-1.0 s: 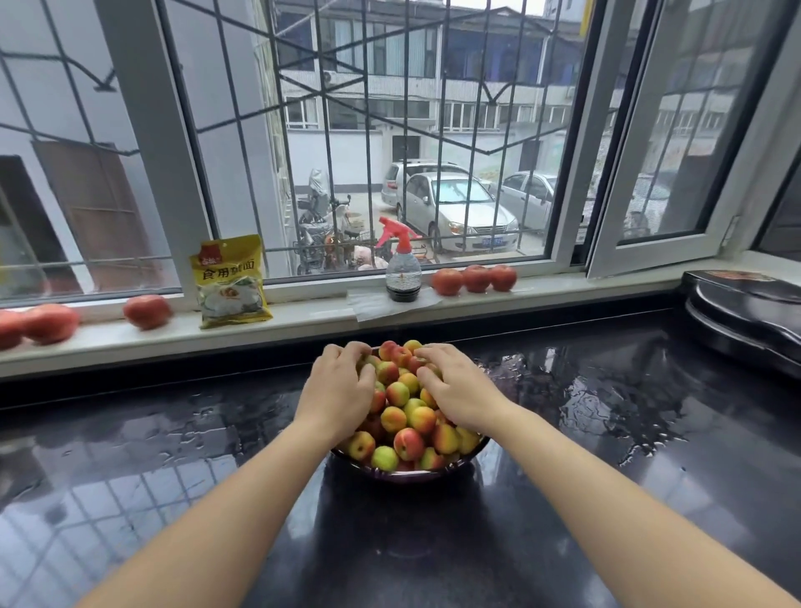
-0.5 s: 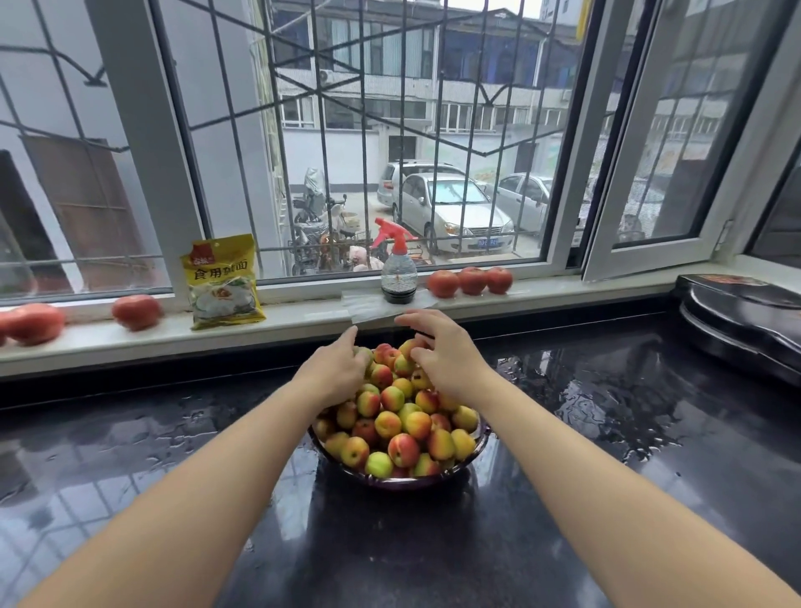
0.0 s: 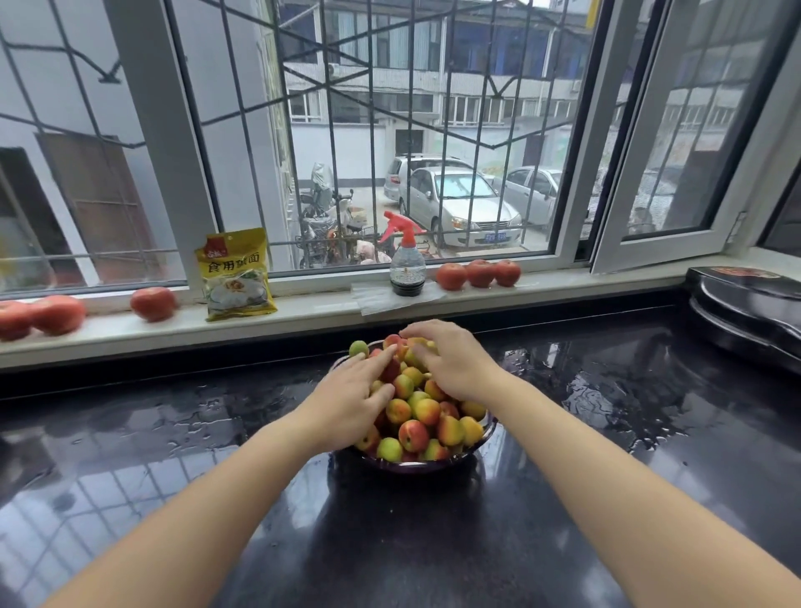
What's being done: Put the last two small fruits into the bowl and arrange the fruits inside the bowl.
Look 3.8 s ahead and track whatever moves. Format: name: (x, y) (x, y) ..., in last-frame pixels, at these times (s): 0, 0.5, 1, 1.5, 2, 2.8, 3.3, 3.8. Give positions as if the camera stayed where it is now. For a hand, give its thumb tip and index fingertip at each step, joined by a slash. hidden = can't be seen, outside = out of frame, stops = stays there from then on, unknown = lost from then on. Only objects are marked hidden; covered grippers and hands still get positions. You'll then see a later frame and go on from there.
left hand: (388, 380)/(392, 342) (364, 336)/(363, 335) (344, 339)/(360, 324) (376, 318)/(385, 323) (391, 325)/(398, 329) (403, 318)/(389, 321) (384, 360)/(373, 358) (402, 320)/(394, 305)
right hand: (414, 341)/(401, 332) (430, 341)/(429, 321) (444, 323)/(446, 351) (401, 312)/(401, 331) (426, 296)/(407, 321) (459, 317)/(444, 329) (440, 333)/(427, 342) (472, 339)/(458, 349)

